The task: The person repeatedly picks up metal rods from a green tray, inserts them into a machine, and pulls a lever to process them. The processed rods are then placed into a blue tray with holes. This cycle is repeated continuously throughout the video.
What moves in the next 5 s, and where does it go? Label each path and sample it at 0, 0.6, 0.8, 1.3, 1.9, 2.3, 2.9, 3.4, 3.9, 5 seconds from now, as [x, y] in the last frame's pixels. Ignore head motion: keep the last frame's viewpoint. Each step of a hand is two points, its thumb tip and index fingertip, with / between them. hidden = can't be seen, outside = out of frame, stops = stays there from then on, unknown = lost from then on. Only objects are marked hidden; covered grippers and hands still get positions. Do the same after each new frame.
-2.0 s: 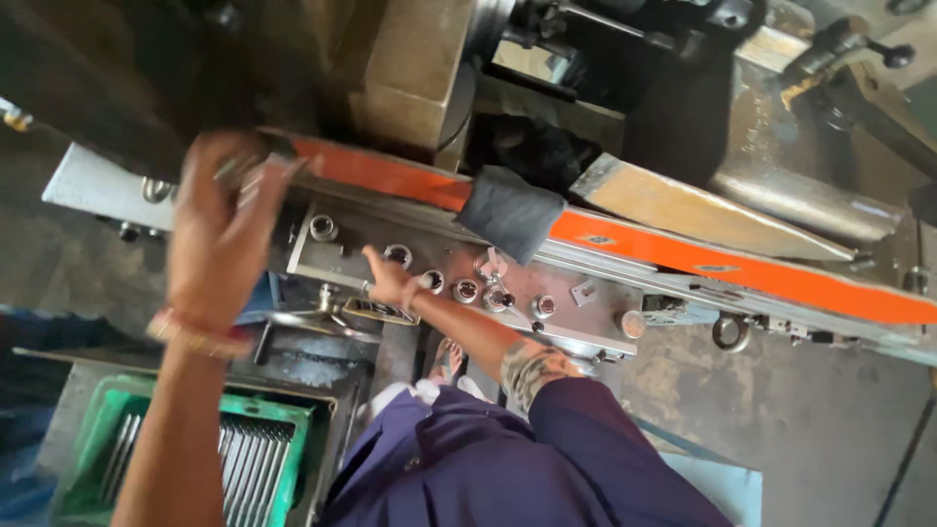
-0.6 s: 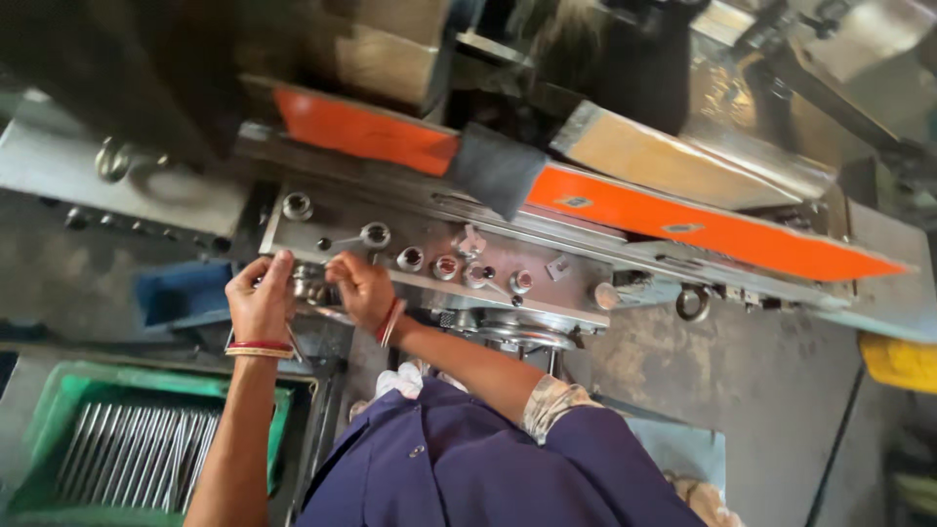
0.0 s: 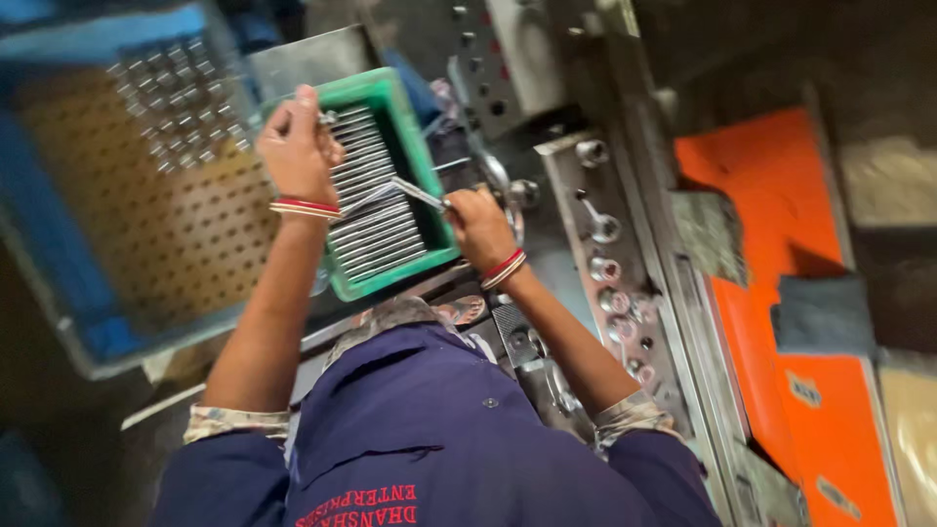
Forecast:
steel rod: [420, 195] [377, 201] [372, 200] [386, 202] hidden hidden hidden hidden hidden hidden
steel rod: hidden hidden hidden hidden [169, 160] [264, 159] [419, 215] [464, 186] [475, 212] [361, 157]
metal clamp collar: [322, 120] [197, 254] [205, 247] [204, 232] [201, 182] [199, 146] [391, 180] [463, 178] [473, 209] [362, 154]
thin hex key: [373, 195] [362, 213] [363, 211] hidden hidden hidden hidden hidden [516, 260] [549, 317]
left hand: [304, 92]/[311, 125] [176, 234]/[190, 253] [190, 223]/[203, 244] [223, 210]/[212, 216] [194, 153]/[180, 146] [212, 131]/[208, 150] [402, 156]/[403, 169] [488, 179]/[482, 171] [515, 213]/[494, 230] [363, 133]/[366, 145]
right hand: [448, 214]/[447, 204] [394, 194]/[378, 192] [393, 184]/[378, 181] [424, 195]/[415, 176] [431, 208]/[425, 208] [394, 208]/[398, 197] [449, 253]/[448, 248] [461, 282]/[480, 264] [516, 281]/[522, 268] [547, 337]/[539, 352]

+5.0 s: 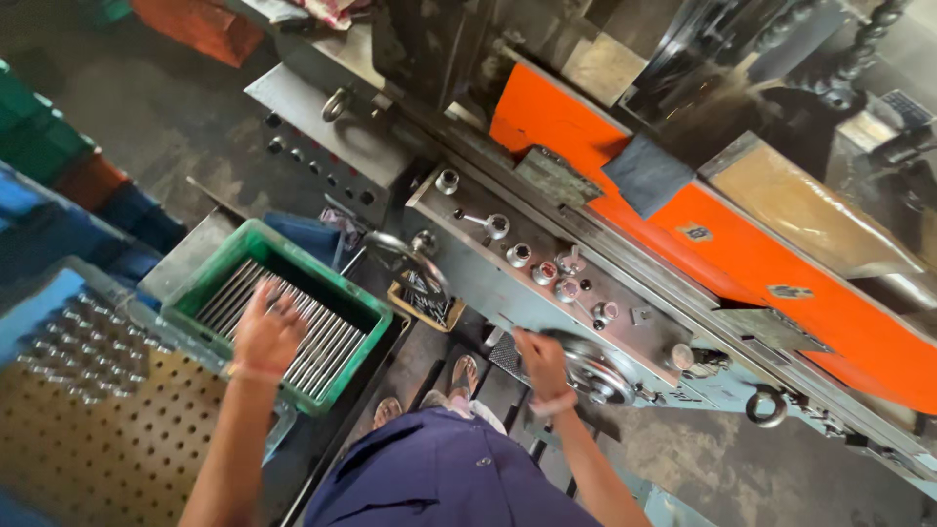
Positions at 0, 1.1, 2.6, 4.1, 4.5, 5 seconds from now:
steel rod: hidden hidden [711, 118] [681, 139] [704, 131] [704, 124]
steel rod: [274, 300] [670, 115] [686, 160] [677, 119] [713, 119] [716, 115]
metal clamp collar: [274, 297] [700, 37] hidden [667, 118] [669, 107] [669, 104]
left hand: [264, 281]/[272, 288] [719, 41]/[714, 44] [706, 87]/[705, 100] [689, 112]/[696, 115] [689, 99]/[683, 95] [686, 90]/[681, 90]
right hand: [517, 338]/[522, 356] outside outside outside outside outside

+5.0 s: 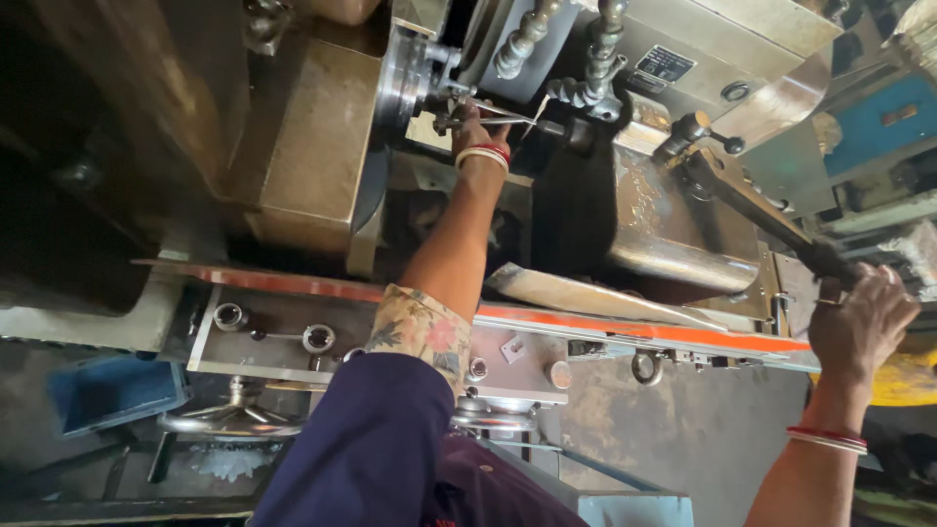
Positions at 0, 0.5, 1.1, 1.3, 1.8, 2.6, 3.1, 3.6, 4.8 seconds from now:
long dark machine lever: [769, 217] [768, 197] stops
steel rod: [498, 122] [532, 162] [126, 418] [162, 446] [99, 517] outside outside outside hidden
steel rod: [505, 113] [489, 97] hidden hidden hidden hidden hidden hidden hidden
metal clamp collar: hidden [513, 118] [226, 372] [124, 462] outside outside outside hidden outside
left hand: [465, 92]/[461, 89] [554, 135]/[555, 114] [99, 397]/[103, 388] [120, 439]/[144, 448] [46, 521]/[84, 525] outside outside outside [57, 522]/[89, 518]
right hand: [829, 278]/[861, 269] [505, 381]/[509, 369] [277, 366]/[271, 333] [187, 417]/[196, 425] [120, 483]/[136, 499] outside outside outside outside

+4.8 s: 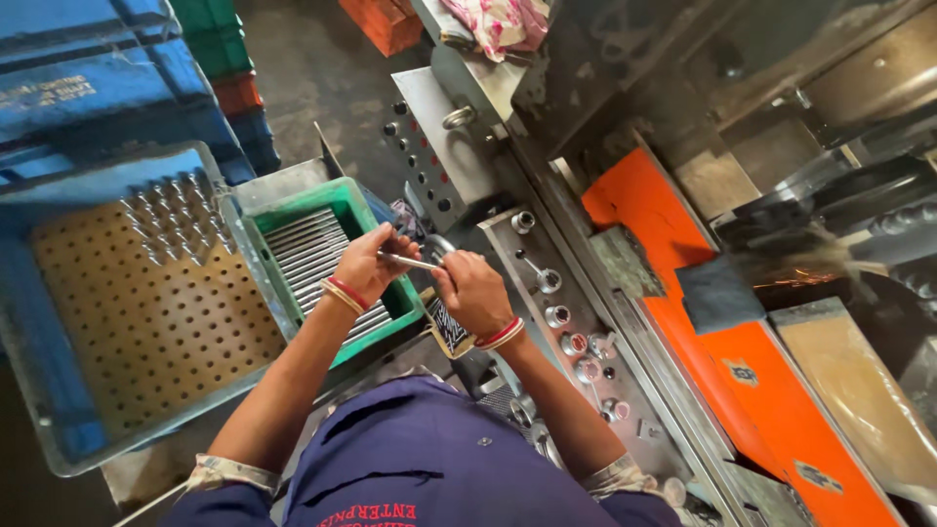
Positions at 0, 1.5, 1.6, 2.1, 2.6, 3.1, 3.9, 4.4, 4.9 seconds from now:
steel rod: [411, 262] [397, 252] [396, 250] [291, 264] [462, 188] [746, 234] [710, 305] [710, 301] [734, 301]
metal clamp collar: [384, 252] [393, 250] [392, 248] [293, 260] [482, 143] [808, 181] hidden hidden hidden
thin hex key: hidden [417, 287] [417, 284] [526, 406] hidden hidden hidden hidden hidden
left hand: [384, 223]/[393, 236] [429, 245]/[416, 271] [427, 244]/[413, 270] [294, 235]/[295, 249] [494, 137]/[492, 135] [821, 187]/[814, 184] [740, 305]/[734, 306] [737, 300]/[733, 301] [807, 276]/[800, 278]
right hand: [434, 272]/[447, 272] [422, 297]/[433, 329] [420, 297]/[433, 330] [533, 421]/[530, 439] outside outside outside outside outside

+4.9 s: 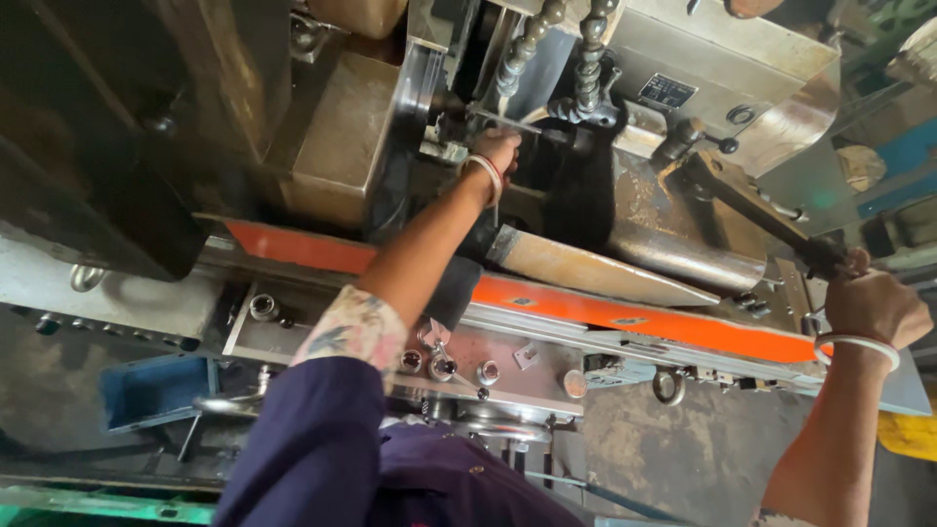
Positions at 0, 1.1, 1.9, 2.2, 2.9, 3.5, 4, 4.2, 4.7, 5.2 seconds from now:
long dark machine lever: [769, 220] [772, 233] [762, 233] [782, 227] [790, 227] [766, 232] [763, 225] [759, 223] [762, 230] [774, 221]
steel rod: [508, 123] [511, 130] [513, 135] [527, 184] [510, 142] [513, 136] [508, 133] [504, 134] [502, 135] [518, 161]
steel rod: [495, 198] [511, 183] [511, 179] [507, 161] [519, 135] [520, 130] [515, 127] [516, 128] [513, 129] [510, 122]
metal clamp collar: hidden hidden hidden [478, 156] [474, 134] [472, 130] [467, 124] [464, 125] [465, 124] [470, 118]
left hand: [522, 133]/[519, 139] [508, 109]/[510, 127] [482, 109]/[481, 109] [492, 131]/[500, 137] [490, 113]/[486, 111] [479, 110]/[487, 108] [477, 102]/[487, 99] [479, 101]/[483, 97] [475, 100]/[485, 96] [520, 122]/[515, 118]
right hand: [859, 255]/[865, 296] [871, 276]/[873, 319] [852, 292]/[847, 323] [881, 271]/[870, 301] [890, 259]/[885, 300] [858, 293]/[857, 307] [853, 279]/[852, 308] [856, 273]/[852, 322] [852, 281]/[860, 314] [743, 341]/[744, 327]

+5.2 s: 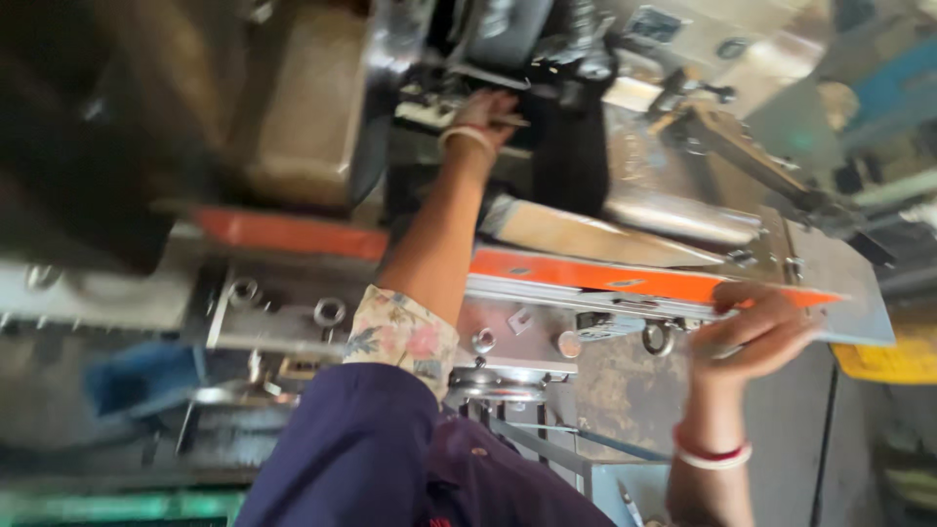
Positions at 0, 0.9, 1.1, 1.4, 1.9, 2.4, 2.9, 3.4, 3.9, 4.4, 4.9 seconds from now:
steel rod: [501, 119] [156, 409] [142, 420] [111, 456] [116, 495] outside outside hidden hidden hidden hidden
metal clamp collar: hidden [101, 411] [101, 433] [77, 471] outside outside outside outside outside [144, 521] outside
thin hex key: hidden hidden [135, 417] [146, 426] hidden hidden hidden outside outside outside outside
left hand: [501, 76]/[495, 71] [100, 379]/[119, 390] [105, 401]/[131, 418] [63, 439]/[92, 452] [45, 512]/[82, 519] outside outside outside outside [114, 514]/[141, 500] outside
right hand: [742, 300]/[742, 285] [219, 376]/[228, 376] [145, 400]/[164, 420] [150, 402]/[168, 425] [115, 498]/[131, 496] outside [188, 503]/[184, 504] outside outside outside outside

